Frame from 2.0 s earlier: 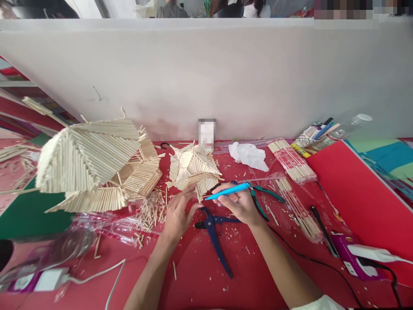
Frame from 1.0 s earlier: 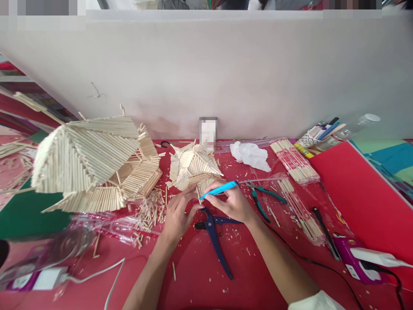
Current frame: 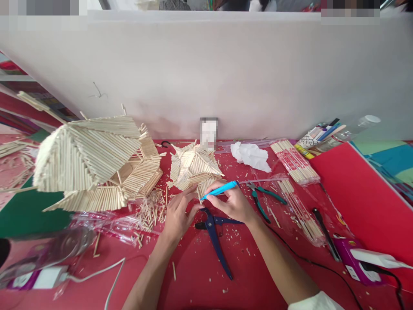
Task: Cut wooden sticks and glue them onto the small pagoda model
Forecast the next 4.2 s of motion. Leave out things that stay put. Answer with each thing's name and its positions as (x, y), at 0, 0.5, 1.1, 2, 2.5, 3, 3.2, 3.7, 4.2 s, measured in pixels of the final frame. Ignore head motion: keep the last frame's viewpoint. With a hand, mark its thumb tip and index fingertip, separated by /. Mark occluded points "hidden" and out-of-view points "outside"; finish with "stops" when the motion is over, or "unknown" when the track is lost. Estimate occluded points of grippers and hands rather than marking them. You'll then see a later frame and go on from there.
light blue pen: (221, 189) (220, 190) (249, 202) (229, 229) (230, 234) (229, 236) (231, 234) stops
short wooden stick: (199, 195) (200, 196) (198, 203) (209, 234) (210, 236) (209, 233) (205, 230) (199, 227) (204, 231)
left hand: (200, 204)/(198, 196) (201, 205)/(198, 196) (199, 211)/(195, 199) (208, 241)/(212, 224) (211, 251)/(212, 225) (208, 248)/(207, 221) (205, 244)/(202, 217) (197, 242)/(195, 212) (203, 246)/(201, 216)
right hand: (208, 196)/(206, 198) (207, 196)/(206, 197) (234, 198)/(228, 195) (214, 225)/(216, 220) (211, 231)/(216, 222) (210, 231)/(215, 223) (216, 227)/(214, 218) (223, 228)/(217, 220) (220, 231)/(211, 219)

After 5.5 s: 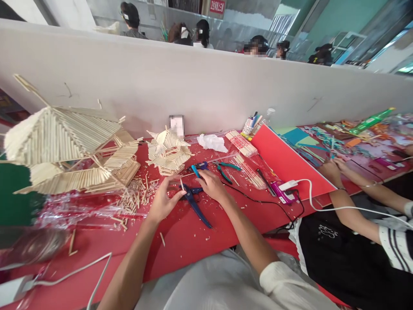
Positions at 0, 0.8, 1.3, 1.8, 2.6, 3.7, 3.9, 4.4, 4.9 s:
light blue pen: (196, 172) (195, 182) stops
dark blue cutting pliers: (194, 201) (194, 201) (194, 201) (194, 201) (194, 201) (194, 189) (195, 189) (189, 189) (188, 189)
right hand: (197, 178)/(193, 174) (206, 176)/(205, 166) (203, 174)/(205, 161) (202, 173)/(203, 161) (191, 212)/(189, 189) (197, 196)/(188, 189) (196, 197)/(186, 189) (194, 194)/(183, 191) (193, 194)/(184, 192)

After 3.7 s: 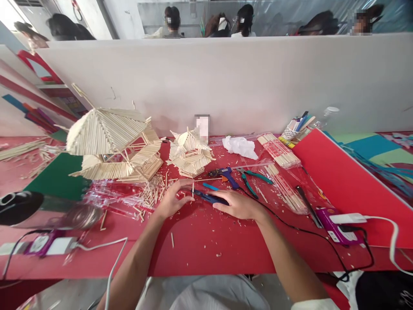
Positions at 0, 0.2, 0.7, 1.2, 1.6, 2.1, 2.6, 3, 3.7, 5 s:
dark blue cutting pliers: (208, 198) (208, 199) (203, 198) (203, 198) (202, 198) (202, 198) (199, 199) (199, 199) (199, 201) (212, 197)
left hand: (194, 198)/(192, 183) (197, 200)/(196, 185) (195, 199)/(196, 186) (195, 199)/(196, 187) (194, 199)/(196, 187) (193, 201)/(198, 189) (190, 201)/(195, 188) (190, 200)/(195, 189) (188, 202)/(197, 193) (183, 193)/(186, 193)
right hand: (213, 204)/(204, 194) (211, 205)/(201, 194) (209, 202)/(198, 196) (208, 202)/(199, 197) (208, 202)/(198, 197) (207, 202)/(198, 199) (205, 202)/(197, 199) (204, 202)/(197, 199) (201, 204)/(209, 207) (214, 204)/(220, 199)

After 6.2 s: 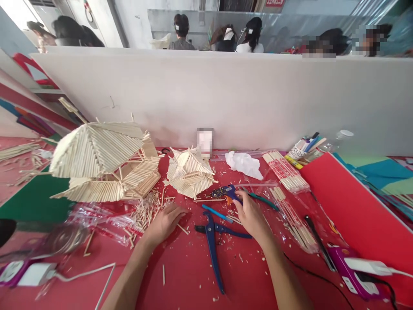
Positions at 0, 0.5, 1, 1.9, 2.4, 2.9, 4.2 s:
blue hot glue gun: (228, 192) (238, 200) (233, 196) (221, 187) (221, 187) (222, 187) (220, 190)
left hand: (182, 214)/(187, 214) (183, 213)/(185, 212) (182, 215)/(189, 214) (183, 214)/(187, 212) (181, 212)/(186, 210) (182, 213)/(185, 212) (180, 207)/(181, 205)
right hand: (235, 200)/(234, 194) (244, 208)/(239, 200) unknown

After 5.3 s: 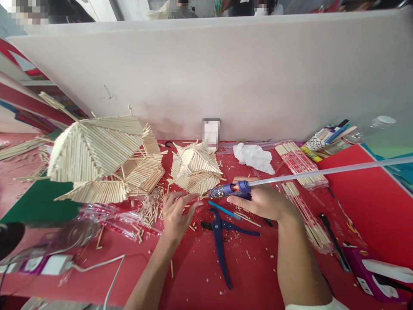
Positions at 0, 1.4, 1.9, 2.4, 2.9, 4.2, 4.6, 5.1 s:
left hand: (199, 200)/(197, 196) (194, 201)/(199, 202) (195, 201)/(199, 202) (195, 201)/(201, 201) (196, 201)/(200, 202) (184, 196)/(185, 192) (183, 192)/(180, 185) (179, 187)/(181, 181)
right hand: (226, 196)/(237, 200) (224, 197)/(233, 200) (225, 198)/(232, 199) (226, 198)/(233, 199) (227, 197)/(234, 199) (240, 200)/(249, 200) (241, 204)/(246, 204) (238, 204)/(236, 200)

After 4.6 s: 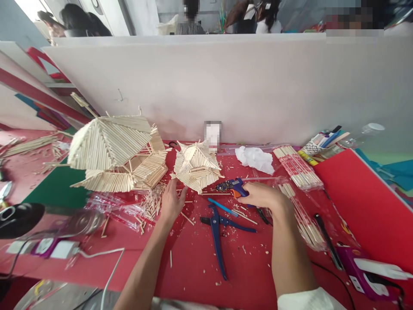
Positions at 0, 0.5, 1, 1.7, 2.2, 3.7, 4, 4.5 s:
blue hot glue gun: (233, 186) (228, 189) (228, 186) (219, 197) stops
short wooden stick: hidden hidden hidden hidden hidden (194, 209) (195, 200) (193, 196)
left hand: (184, 187)/(182, 181) (181, 183)/(183, 177) (180, 186)/(181, 178) (181, 187)/(183, 180) (174, 187)/(178, 185) (193, 214)/(192, 212) (185, 207)/(194, 208) (186, 207)/(192, 207)
right hand: (239, 200)/(243, 201) (236, 201)/(234, 198) (238, 198)/(234, 194) (215, 183)/(218, 185) (219, 190)/(225, 194) (200, 208)/(203, 211) (199, 196)/(199, 199) (196, 198)/(195, 202)

